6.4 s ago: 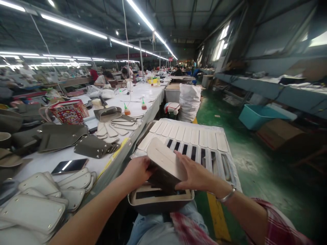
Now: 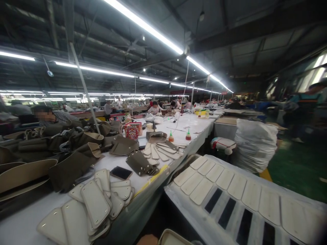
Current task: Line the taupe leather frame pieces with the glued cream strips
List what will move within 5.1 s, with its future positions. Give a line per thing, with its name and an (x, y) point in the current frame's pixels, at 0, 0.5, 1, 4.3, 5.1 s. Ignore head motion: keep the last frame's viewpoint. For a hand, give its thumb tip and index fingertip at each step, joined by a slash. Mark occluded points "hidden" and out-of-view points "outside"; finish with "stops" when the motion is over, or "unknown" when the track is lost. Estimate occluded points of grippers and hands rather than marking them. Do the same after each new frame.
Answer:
taupe leather bag frame: hidden (188, 243) outside outside outside

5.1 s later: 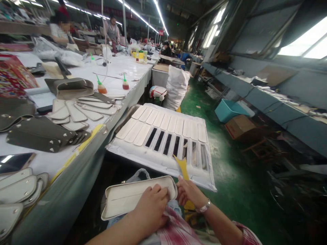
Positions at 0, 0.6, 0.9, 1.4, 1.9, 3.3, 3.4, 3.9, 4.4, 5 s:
cream rounded strip: (137, 199) (136, 198) (134, 199) (146, 193) (143, 195) (146, 197) (144, 197) (137, 199) (142, 196) (140, 198)
taupe leather bag frame: (138, 185) (137, 184) (134, 184) (145, 182) (142, 184) (146, 187) (146, 187) (135, 191) (139, 183) (141, 186)
left hand: (169, 219)/(168, 201) (170, 220)/(167, 199) (168, 218)/(168, 194) (102, 186)/(101, 189) (111, 196)/(110, 190) (125, 192)/(138, 182) (125, 192)/(139, 182) (104, 198)/(119, 185) (108, 197)/(119, 185) (154, 205)/(156, 206)
right hand: (177, 177)/(175, 193) (172, 180)/(176, 191) (169, 182)/(175, 188) (169, 185)/(176, 191) (171, 184)/(174, 181) (153, 179)/(149, 181) (150, 179)/(145, 182) (122, 185)/(117, 188) (149, 178)/(144, 179) (173, 201)/(172, 203)

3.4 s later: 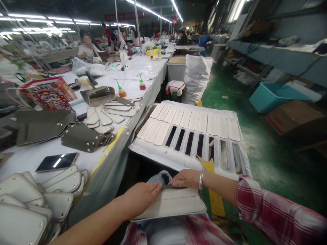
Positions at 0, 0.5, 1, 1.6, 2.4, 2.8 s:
cream rounded strip: (169, 203) (161, 205) (166, 202) (164, 205) (161, 201) (159, 202)
taupe leather bag frame: (170, 193) (159, 196) (162, 188) (164, 192) (163, 188) (163, 188)
left hand: (149, 195)/(161, 186) (130, 199)/(142, 188) (133, 199)/(142, 188) (180, 214)/(183, 217) (182, 210)/(183, 211) (180, 208)/(181, 211)
right hand: (174, 185)/(168, 187) (145, 189)/(141, 190) (172, 183)/(167, 183) (203, 214)/(202, 216) (192, 212)/(198, 230) (193, 209)/(191, 226)

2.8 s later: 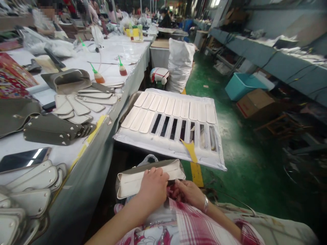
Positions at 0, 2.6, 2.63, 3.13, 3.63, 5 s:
cream rounded strip: (146, 179) (149, 173) (149, 173) (146, 173) (144, 174) (159, 174)
taupe leather bag frame: (148, 167) (148, 164) (148, 164) (146, 164) (145, 165) (161, 182)
left hand: (164, 181)/(164, 183) (148, 181)/(150, 181) (148, 182)/(150, 181) (137, 186)/(136, 186) (128, 186)/(127, 184) (160, 186)/(156, 164)

